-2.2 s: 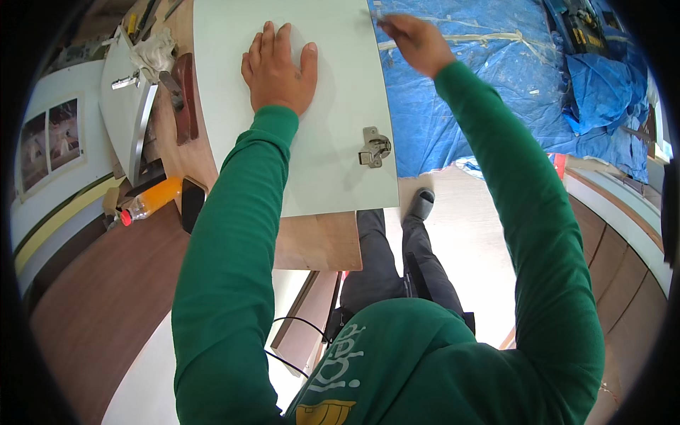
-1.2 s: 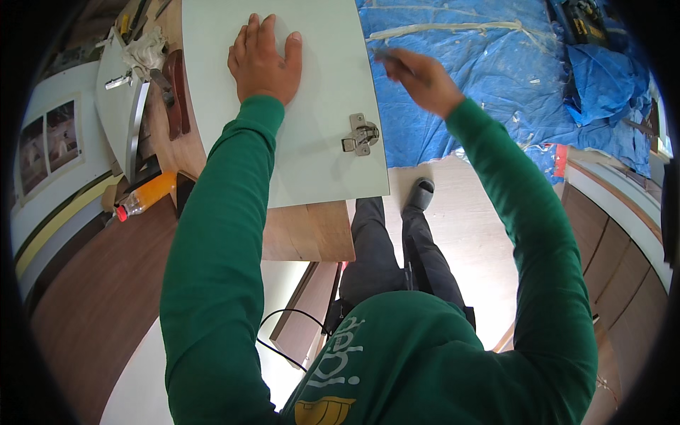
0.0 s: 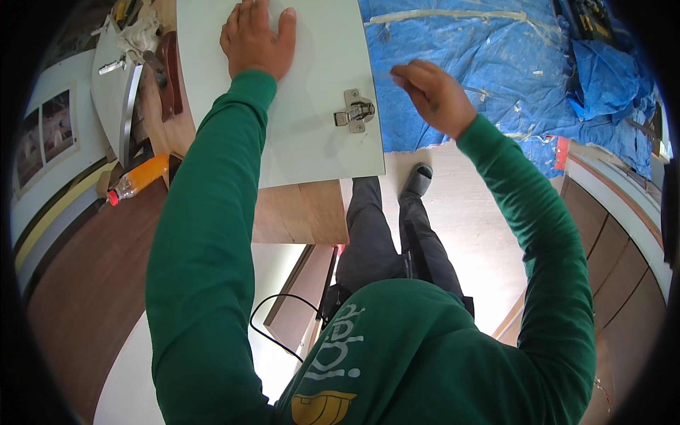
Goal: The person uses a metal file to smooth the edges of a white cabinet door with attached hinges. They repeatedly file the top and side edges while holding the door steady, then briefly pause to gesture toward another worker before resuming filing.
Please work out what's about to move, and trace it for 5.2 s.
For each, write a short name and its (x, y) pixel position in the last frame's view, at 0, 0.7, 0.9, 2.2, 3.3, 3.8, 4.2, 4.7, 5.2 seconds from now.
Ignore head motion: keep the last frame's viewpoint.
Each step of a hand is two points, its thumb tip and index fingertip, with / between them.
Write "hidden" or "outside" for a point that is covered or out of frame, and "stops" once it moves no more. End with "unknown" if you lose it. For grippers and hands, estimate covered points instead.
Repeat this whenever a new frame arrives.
flat metal file: (430, 85) (450, 98) (457, 154) (429, 99) (424, 107) (438, 164) (454, 123) (451, 114) (414, 165)
right hand: (408, 90)/(396, 78) (421, 113)/(407, 104) (428, 188)/(415, 186) (413, 105)/(403, 93) (405, 113)/(398, 105) (415, 183)/(403, 175) (417, 144)/(405, 136) (413, 138)/(404, 132) (393, 168)/(401, 165)

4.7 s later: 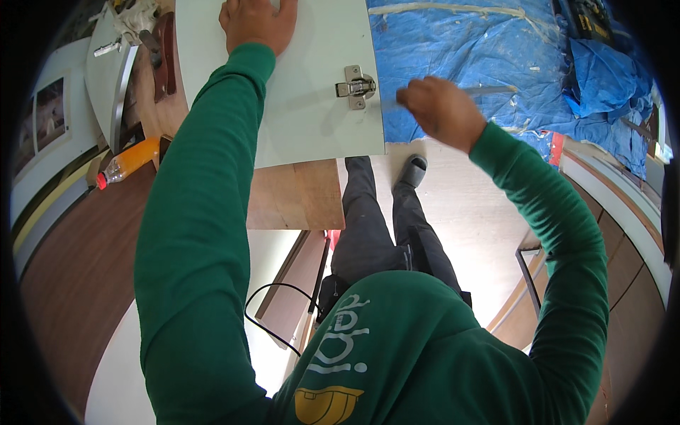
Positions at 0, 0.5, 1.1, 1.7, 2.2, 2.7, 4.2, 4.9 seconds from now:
flat metal file: (452, 97) (414, 146) (423, 130) (427, 131) (432, 125) (451, 135) (439, 114) (458, 76)
right hand: (413, 120)/(403, 114) (392, 149)/(400, 147) (401, 135)/(395, 124) (416, 140)/(380, 105) (421, 135)/(419, 125) (419, 156)/(400, 147) (415, 121)/(406, 112) (414, 85)/(407, 77)

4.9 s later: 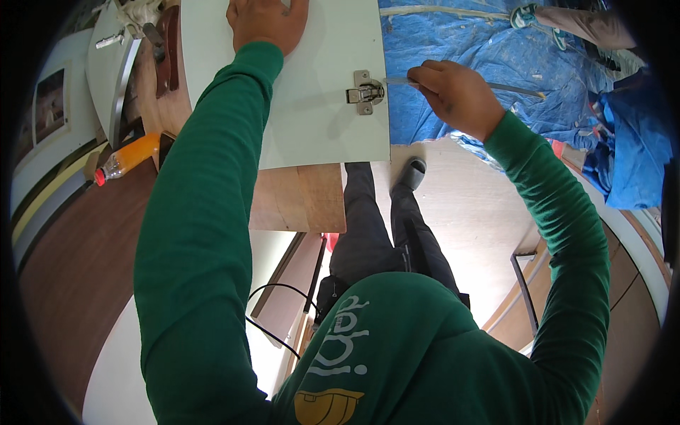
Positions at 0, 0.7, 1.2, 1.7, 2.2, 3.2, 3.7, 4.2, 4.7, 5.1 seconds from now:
flat metal file: (465, 85) (448, 71) (463, 91) (460, 101) (470, 98) (465, 114) (464, 113) (437, 111) (447, 127) (451, 157)
right hand: (421, 91)/(415, 83) (418, 67)/(409, 60) (424, 99)/(415, 93) (421, 111)/(412, 104) (426, 102)/(420, 95) (423, 125)/(416, 120) (419, 127)/(411, 120) (415, 118)/(408, 110) (417, 138)/(407, 126) (423, 190)/(410, 185)

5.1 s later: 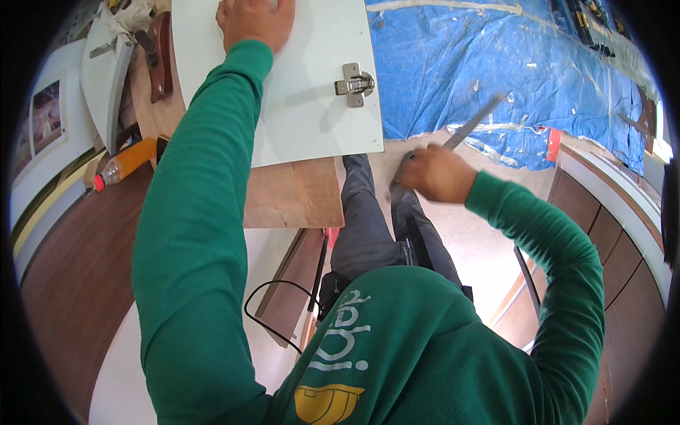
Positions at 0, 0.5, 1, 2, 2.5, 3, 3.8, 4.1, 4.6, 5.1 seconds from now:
flat metal file: (447, 147) (414, 96) (410, 185) (394, 132) (424, 204) (419, 241) (472, 230) (487, 264) (503, 269) (528, 269)
right hand: (420, 181)/(407, 177) (380, 93)/(394, 100) (396, 189)/(393, 182) (369, 126)/(378, 130) (412, 200)/(413, 195) (417, 228)/(427, 234) (451, 235)/(452, 233) (462, 256)/(462, 249) (489, 272)/(483, 271) (521, 258)/(521, 253)

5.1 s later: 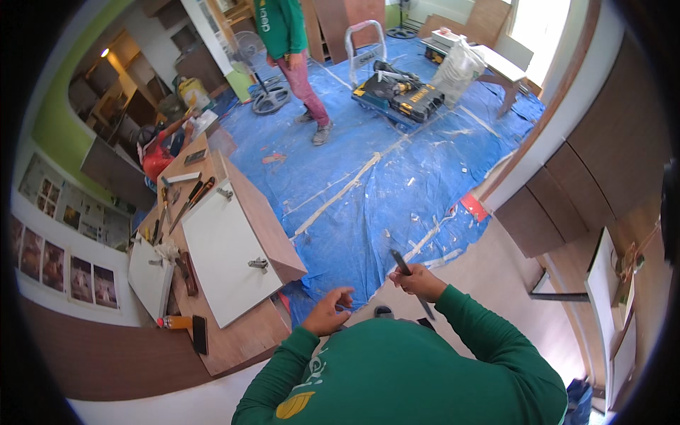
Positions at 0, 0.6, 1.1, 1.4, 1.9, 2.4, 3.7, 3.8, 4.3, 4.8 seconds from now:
flat metal file: (413, 285) (376, 287) (320, 268) (304, 261) (297, 267) (273, 224) (253, 202) (255, 202) (256, 202) (263, 205)
left hand: (352, 305)/(353, 306) (283, 288)/(287, 285) (239, 257)/(240, 258) (234, 236)/(231, 234) (219, 224)/(211, 220) stops
right hand: (391, 283)/(393, 282) (355, 268)/(361, 280) (302, 263)/(312, 269) (292, 265)/(304, 269) (286, 285)/(296, 278) (264, 235)/(274, 233) (245, 211)/(256, 211) (246, 212)/(257, 212) (247, 209)/(259, 211) (247, 216)/(257, 213)

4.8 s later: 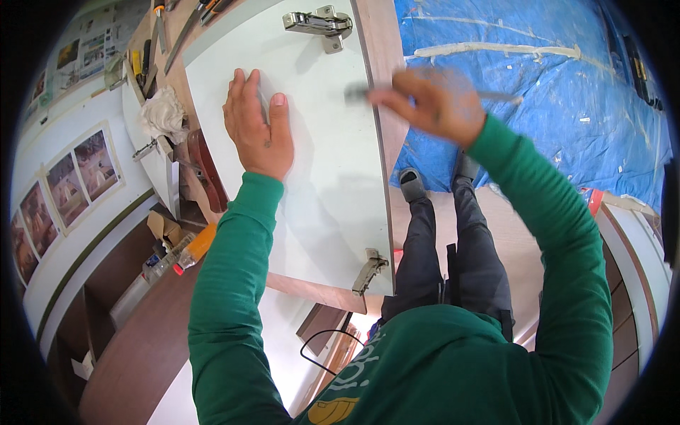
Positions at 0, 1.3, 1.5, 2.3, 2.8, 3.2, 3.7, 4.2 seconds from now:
flat metal file: (436, 95) (393, 0) (415, 41) (400, 12) (400, 15) outside (406, 23) (424, 40)
right hand: (377, 108)/(405, 99) (364, 13)/(393, 22) (375, 45)/(401, 48) (365, 15)/(400, 23) (361, 17)/(399, 27) outside outside outside/(379, 8)

